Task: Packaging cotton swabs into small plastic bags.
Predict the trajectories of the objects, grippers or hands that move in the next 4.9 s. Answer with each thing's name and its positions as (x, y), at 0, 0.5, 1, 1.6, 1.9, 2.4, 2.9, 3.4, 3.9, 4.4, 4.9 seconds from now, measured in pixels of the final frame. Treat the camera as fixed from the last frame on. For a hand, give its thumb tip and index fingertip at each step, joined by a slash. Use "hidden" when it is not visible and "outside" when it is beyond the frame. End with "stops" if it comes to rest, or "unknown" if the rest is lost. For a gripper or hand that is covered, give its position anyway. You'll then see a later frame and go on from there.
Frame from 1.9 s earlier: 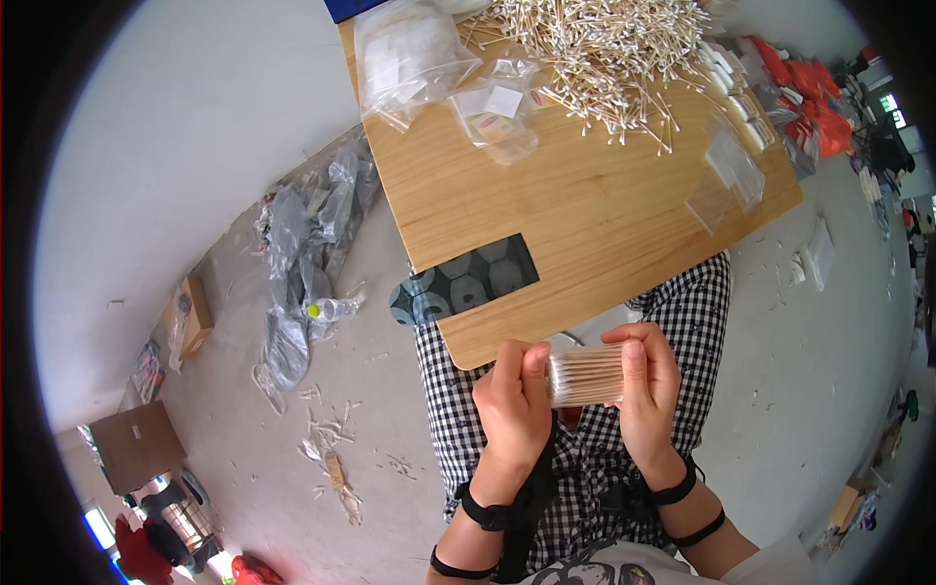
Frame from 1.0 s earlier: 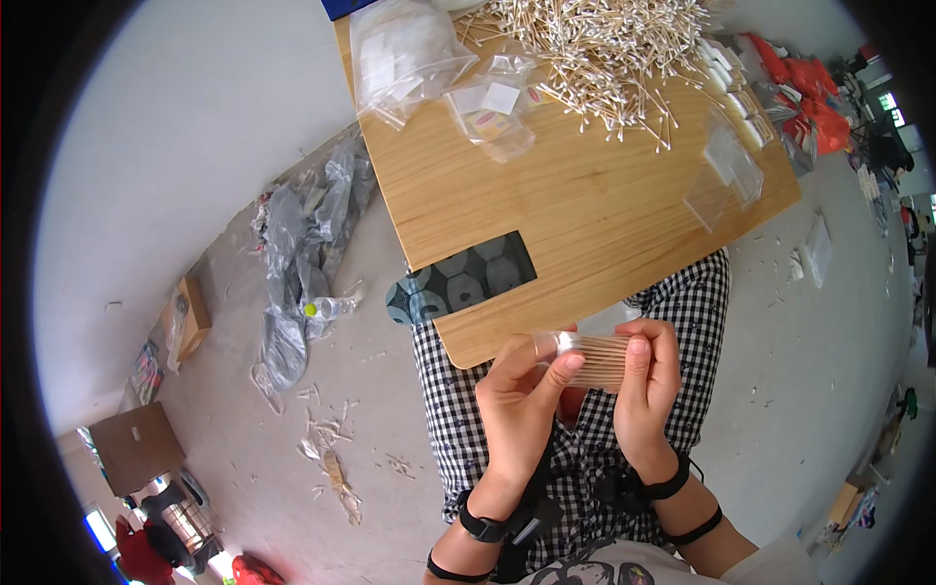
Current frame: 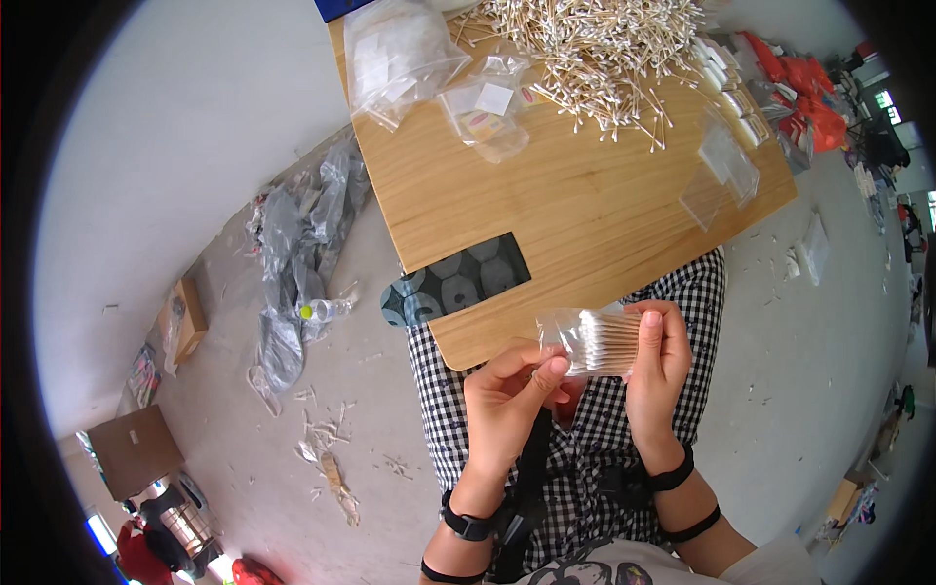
bundle of cotton swabs: (616, 342) (603, 286) (600, 156) (583, 195) stops
small clear plastic bag: (582, 342) (501, 298) (505, 274) (498, 274) (502, 294) (496, 315) (475, 324) (510, 368) (693, 160) (669, 155) (669, 155)
small clear plastic bag: (703, 200) (703, 200) (703, 200) (703, 200) (703, 200) (703, 200) (703, 200) (703, 200) (703, 200) (676, 227) (583, 332)
left hand: (554, 359)/(555, 352) (477, 320)/(481, 324) (473, 284)/(481, 291) (473, 286)/(483, 288) (473, 307)/(483, 294) (508, 371)/(489, 359) (502, 377)/(497, 368) (531, 394)/(518, 393) (544, 377)/(544, 368) (548, 375)/(548, 366) (574, 374)/(566, 354)
right hand: (649, 314)/(628, 320) (637, 248)/(617, 262) (608, 151)/(614, 145) (585, 232)/(582, 206) (556, 296)/(556, 279) (517, 379)/(497, 347) (523, 385)/(498, 344) (540, 376)/(527, 361) (711, 206)/(703, 186) (668, 282)/(675, 251) (597, 358)/(602, 343)

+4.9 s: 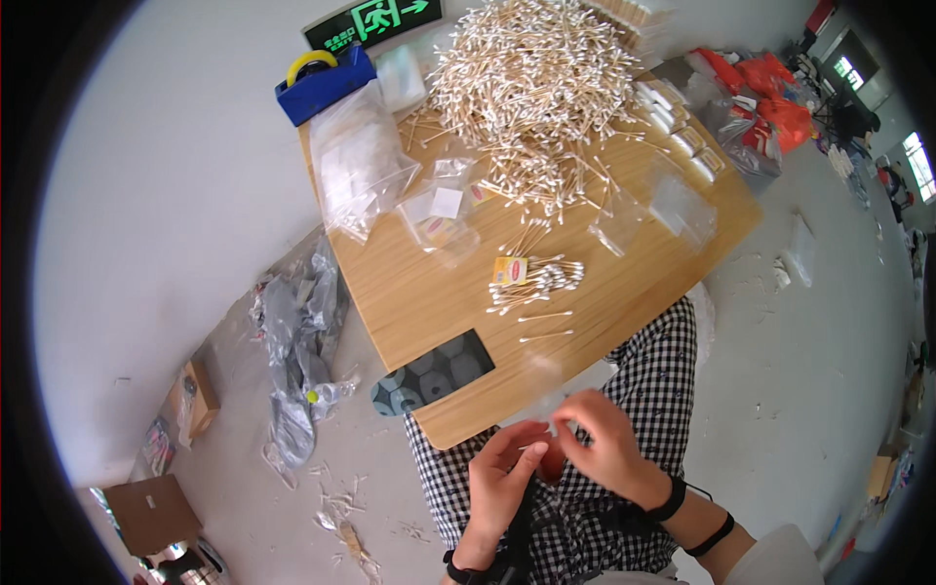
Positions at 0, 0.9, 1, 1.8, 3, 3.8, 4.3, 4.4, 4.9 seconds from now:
small clear plastic bag: (546, 407) (481, 449) (481, 449) (471, 420) (490, 456) (487, 461) (471, 487) (446, 481) (389, 399)
left hand: (540, 444)/(534, 426) (501, 461)/(476, 443) (500, 462)/(474, 445) (489, 453)/(483, 442) (500, 472)/(470, 457) (508, 495)/(476, 462) (492, 492)/(471, 457) (473, 482)/(441, 456) (404, 414)/(373, 387)
right hand: (561, 427)/(561, 415) (513, 470)/(501, 449) (512, 469)/(501, 450) (507, 455)/(491, 440) (507, 449)/(506, 441) (507, 447)/(507, 435) (473, 484)/(480, 470) (468, 490)/(478, 464) (492, 480)/(499, 452)

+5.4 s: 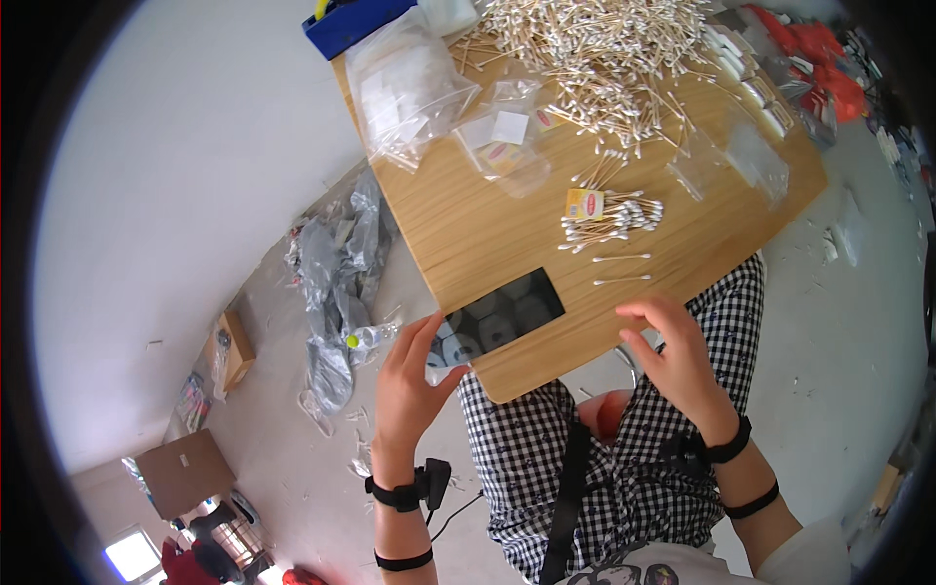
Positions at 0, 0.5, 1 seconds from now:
right hand: (624, 337)/(625, 314) (627, 262)/(614, 240) (628, 283)/(618, 271)

